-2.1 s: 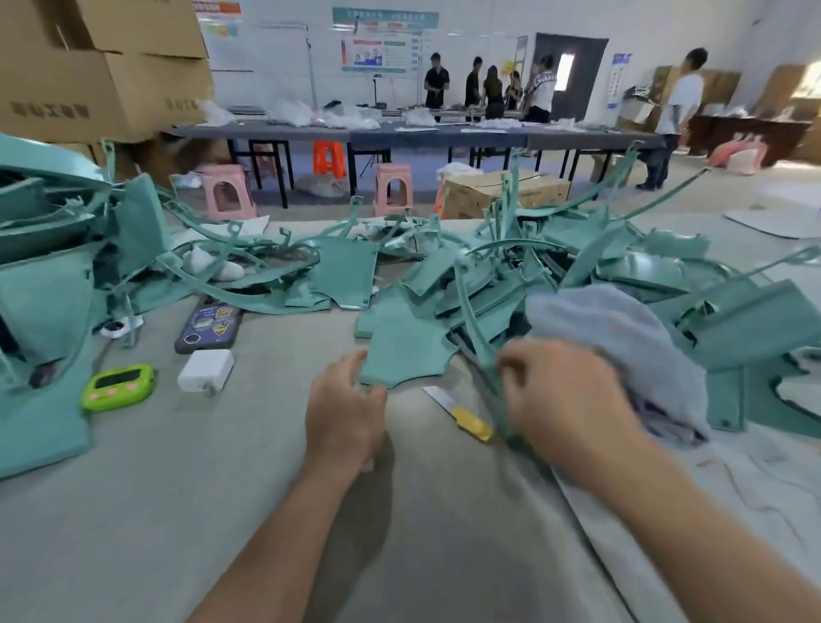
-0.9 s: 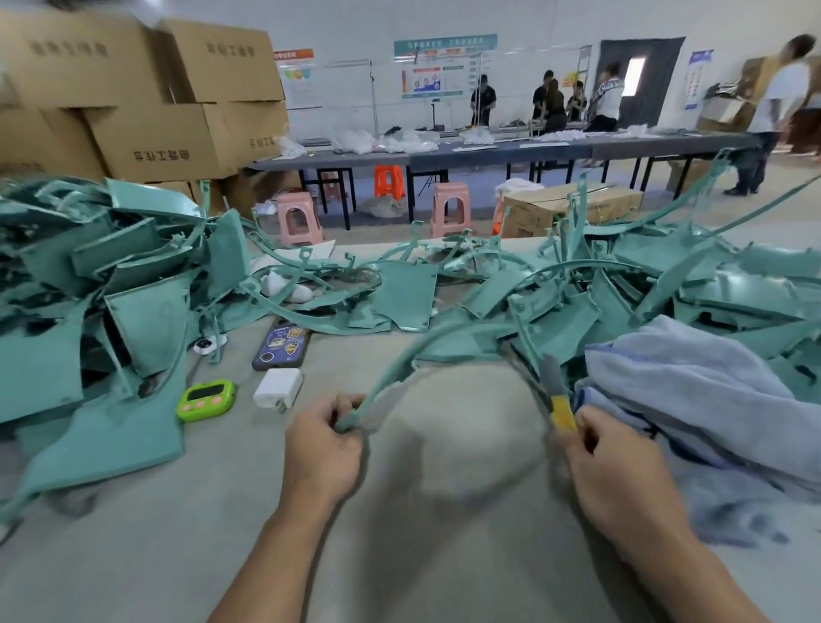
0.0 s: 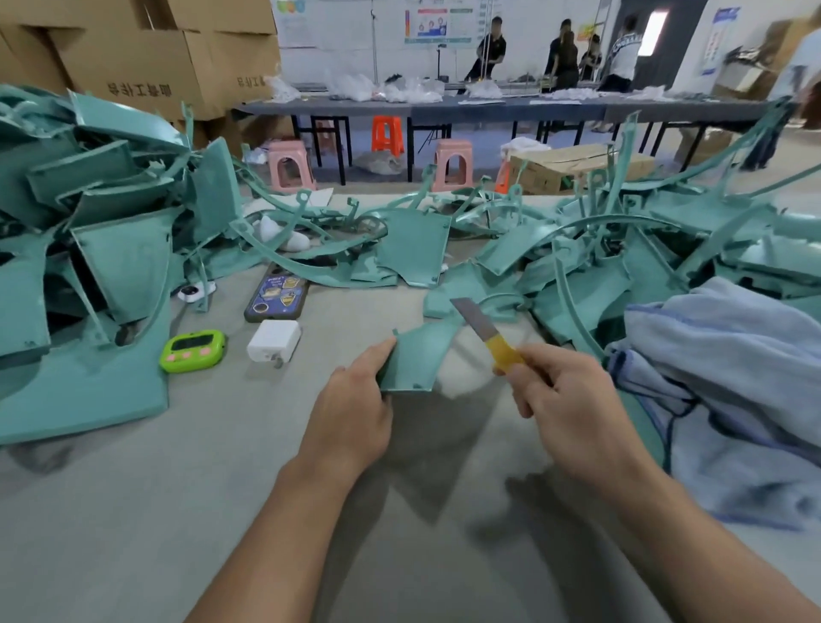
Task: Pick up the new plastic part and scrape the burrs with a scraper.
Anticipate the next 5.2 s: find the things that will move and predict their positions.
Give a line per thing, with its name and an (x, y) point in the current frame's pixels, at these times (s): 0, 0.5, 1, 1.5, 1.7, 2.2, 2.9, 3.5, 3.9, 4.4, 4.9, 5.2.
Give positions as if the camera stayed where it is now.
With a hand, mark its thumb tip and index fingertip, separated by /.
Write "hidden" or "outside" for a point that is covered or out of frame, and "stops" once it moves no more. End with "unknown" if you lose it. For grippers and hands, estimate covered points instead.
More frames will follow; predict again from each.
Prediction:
green plastic part with curved arm: (416, 358) (425, 365) (418, 375) (409, 374) (399, 376) (381, 375) (373, 351) (400, 397) stops
yellow-handled scraper knife: (493, 339) (481, 383) (494, 345) (474, 346) (534, 333) (520, 320) (564, 322) (530, 356) (534, 353) (544, 352) (508, 364) (469, 403)
left hand: (373, 393)/(390, 335) (385, 394)/(405, 333) (379, 396)/(402, 344) (363, 398)/(393, 346) (356, 401)/(392, 351) (353, 395)/(394, 356) (360, 354)/(358, 341) (378, 393)/(378, 362) stops
right hand: (512, 371)/(516, 398) (499, 392)/(507, 411) (513, 359)/(512, 376) (486, 355)/(485, 374) (544, 346)/(543, 376) (522, 340)/(520, 368) (568, 344)/(570, 376) (549, 366)/(557, 397) (561, 367)/(569, 397) (560, 365)/(572, 401) (525, 374)/(530, 404) (493, 406)/(496, 426)

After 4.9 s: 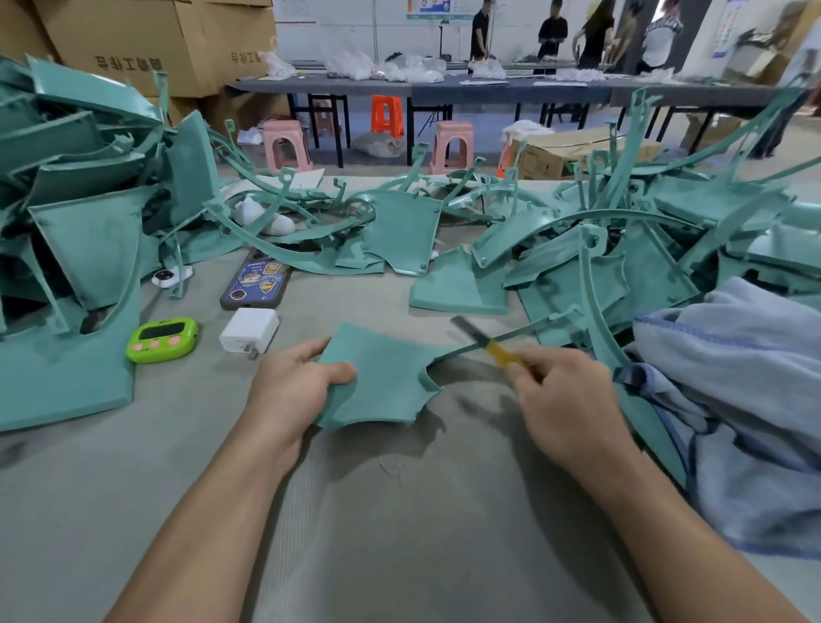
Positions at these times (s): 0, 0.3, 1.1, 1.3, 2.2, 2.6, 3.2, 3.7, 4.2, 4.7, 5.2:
green plastic part with curved arm: (376, 378) (376, 376) (382, 383) (380, 383) (364, 355) (363, 353) (357, 343) (379, 359) (387, 332) (408, 339) (418, 341)
yellow-handled scraper knife: (491, 347) (449, 388) (463, 405) (458, 401) (463, 359) (430, 379) (460, 343) (426, 364) (460, 329) (444, 322) (499, 313)
left hand: (355, 373)/(354, 342) (353, 372)/(352, 341) (358, 379)/(362, 351) (358, 379)/(360, 351) (340, 355)/(337, 336) (338, 352)/(336, 334) (320, 346)/(320, 318) (336, 351)/(350, 332) (356, 328)/(351, 365) (381, 345)/(378, 344) (388, 348)/(380, 353)
right hand: (511, 358)/(515, 390) (475, 391)/(478, 412) (485, 400)/(464, 398) (483, 399)/(471, 410) (480, 368)/(471, 375) (451, 387)/(442, 394) (475, 364)/(460, 366) (444, 381)/(427, 387) (475, 354)/(455, 364) (461, 348)/(456, 375) (506, 330)/(504, 365)

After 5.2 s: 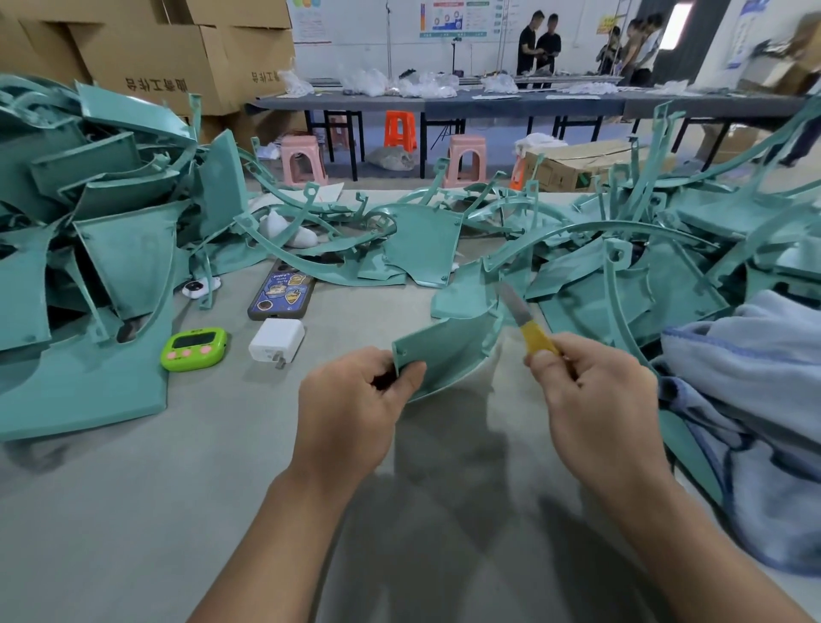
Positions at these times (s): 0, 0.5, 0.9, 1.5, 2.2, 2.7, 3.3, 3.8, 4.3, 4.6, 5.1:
green plastic part with curved arm: (446, 352) (447, 353) (452, 350) (447, 349) (467, 355) (411, 373) (393, 351) (398, 355) (397, 352) (417, 353) (396, 403)
yellow-handled scraper knife: (529, 325) (467, 342) (455, 357) (509, 334) (554, 311) (537, 323) (513, 344) (445, 431) (459, 396) (494, 381) (491, 418)
left hand: (417, 358)/(408, 363) (425, 359)/(414, 368) (425, 363)/(414, 371) (417, 359)/(403, 377) (444, 412)/(438, 328) (363, 348)/(382, 348) (339, 335)/(364, 343) (344, 333)/(366, 337) (340, 340)/(369, 348) (373, 340)/(396, 346) (429, 415)/(453, 409)
right hand: (536, 342)/(534, 377) (485, 376)/(485, 403) (475, 383)/(487, 411) (514, 358)/(519, 395) (537, 342)/(516, 344) (534, 349)/(516, 351) (522, 362)/(515, 385) (465, 441)/(459, 458) (474, 407)/(475, 428) (511, 387)/(507, 407) (489, 376)/(464, 364)

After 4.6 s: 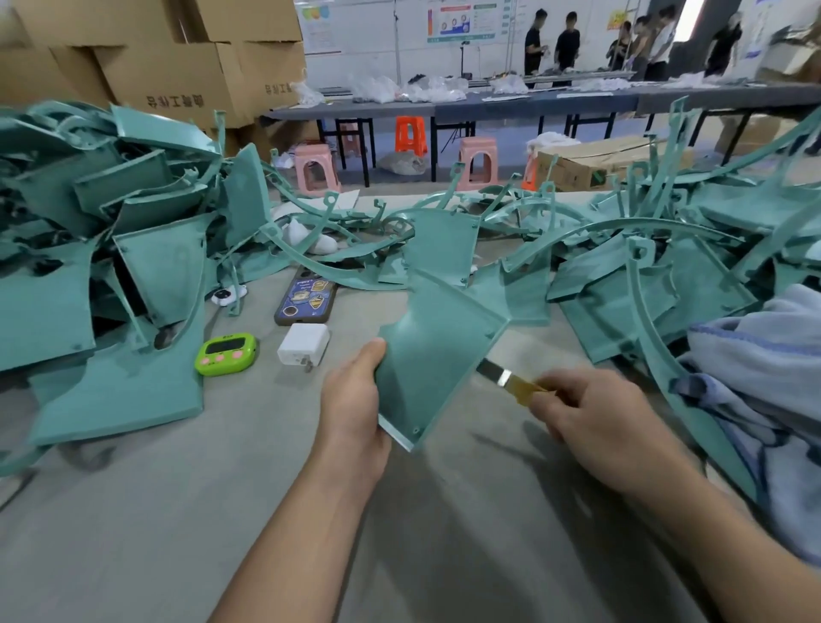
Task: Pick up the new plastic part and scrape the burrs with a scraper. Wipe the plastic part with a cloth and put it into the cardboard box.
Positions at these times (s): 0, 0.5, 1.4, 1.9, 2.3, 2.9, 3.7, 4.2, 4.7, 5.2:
green plastic part with curved arm: (434, 356) (418, 403) (421, 357) (391, 351) (423, 339) (395, 348) (399, 359) (406, 360) (437, 358) (428, 341)
yellow-handled scraper knife: (509, 382) (509, 417) (496, 412) (496, 412) hidden hidden hidden hidden hidden hidden
light blue cloth: (759, 398) (759, 398) (759, 398) outside (701, 430) (591, 402) (643, 416) (612, 375) (599, 383) (624, 394)
left hand: (390, 344)/(413, 350) (452, 414)/(472, 409) (395, 336)/(409, 326) (376, 345)/(382, 325) (424, 369)/(438, 351) (406, 376)/(428, 333) (390, 402)/(414, 335) (401, 393)/(422, 349) (425, 412)/(472, 360) (399, 379)/(414, 345)
right hand: (527, 387)/(524, 407) (508, 375)/(481, 365) (581, 327)/(586, 376) (762, 305)/(753, 318) (433, 339)/(440, 347) (393, 342)/(384, 338) (424, 358)/(426, 365) (422, 293)/(431, 308) (515, 271)/(516, 282) (445, 350)/(451, 366)

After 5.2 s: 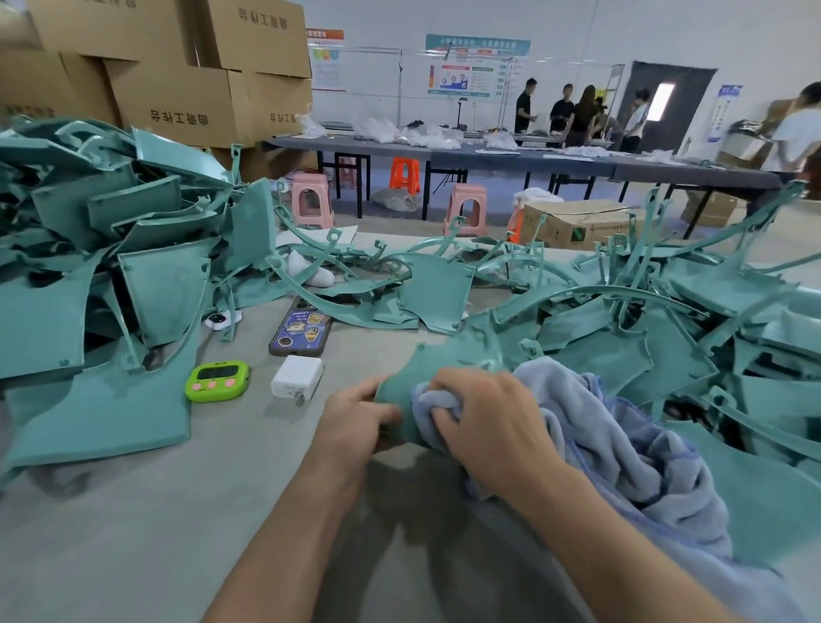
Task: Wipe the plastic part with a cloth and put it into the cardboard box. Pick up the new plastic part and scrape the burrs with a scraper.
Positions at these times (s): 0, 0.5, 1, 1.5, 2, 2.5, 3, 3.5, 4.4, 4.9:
green plastic part with curved arm: (430, 385) (411, 396) (390, 401) (410, 399) (476, 441) outside hidden hidden hidden hidden
light blue cloth: (616, 456) (615, 469) (638, 462) stops
left hand: (399, 420)/(416, 387) (361, 397)/(377, 385) (344, 363)/(349, 363) (349, 369)/(364, 365) (447, 395)/(462, 411) (614, 543)/(643, 577) unknown
right hand: (447, 396)/(452, 412) (459, 391)/(460, 403) (530, 365)/(528, 376) (462, 386)/(469, 390) (514, 436)/(489, 400) outside/(694, 585) unknown

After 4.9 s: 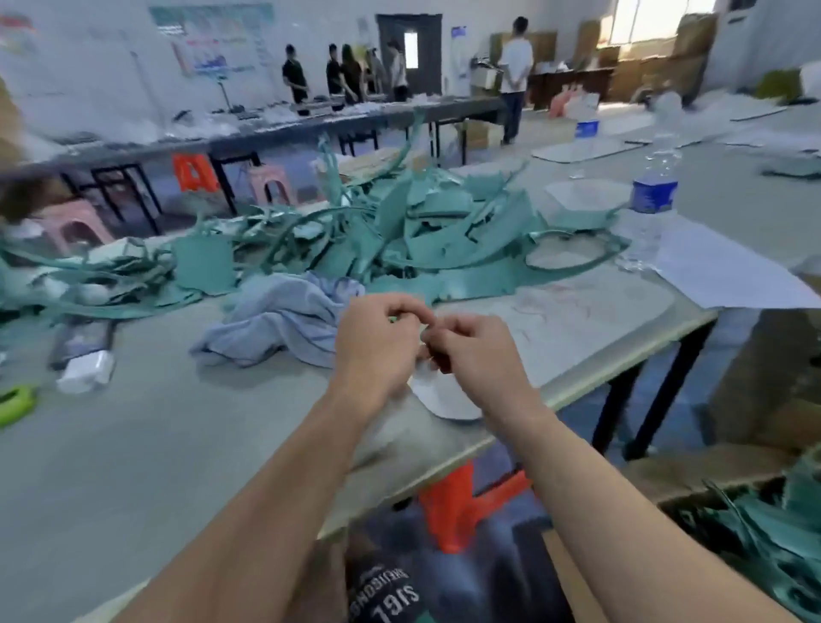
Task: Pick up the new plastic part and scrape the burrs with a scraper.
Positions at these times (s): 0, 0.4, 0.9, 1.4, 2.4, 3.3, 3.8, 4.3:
yellow-handled scraper knife: hidden hidden hidden hidden hidden (228, 334) (237, 333) (255, 323)
light blue cloth: (282, 321) (265, 314) (242, 310) (242, 310) (242, 290) (336, 280) stops
green plastic part with curved arm: (238, 242) (238, 242) (238, 242) (152, 226) (91, 333) (160, 333) (169, 342) (165, 341)
left hand: (403, 326)/(436, 326) (147, 344)/(162, 321) (154, 329)/(116, 307) (135, 317)/(127, 309) (74, 339)/(83, 337) (129, 341)/(142, 339) (136, 347)/(149, 352) (116, 341)/(133, 352)
right hand: (429, 340)/(421, 348) (262, 300)/(246, 311) (240, 251)/(228, 225) (185, 189)/(167, 191) (262, 256)/(248, 245) (311, 269)/(292, 240) (256, 321)/(251, 325) (280, 313)/(268, 313)

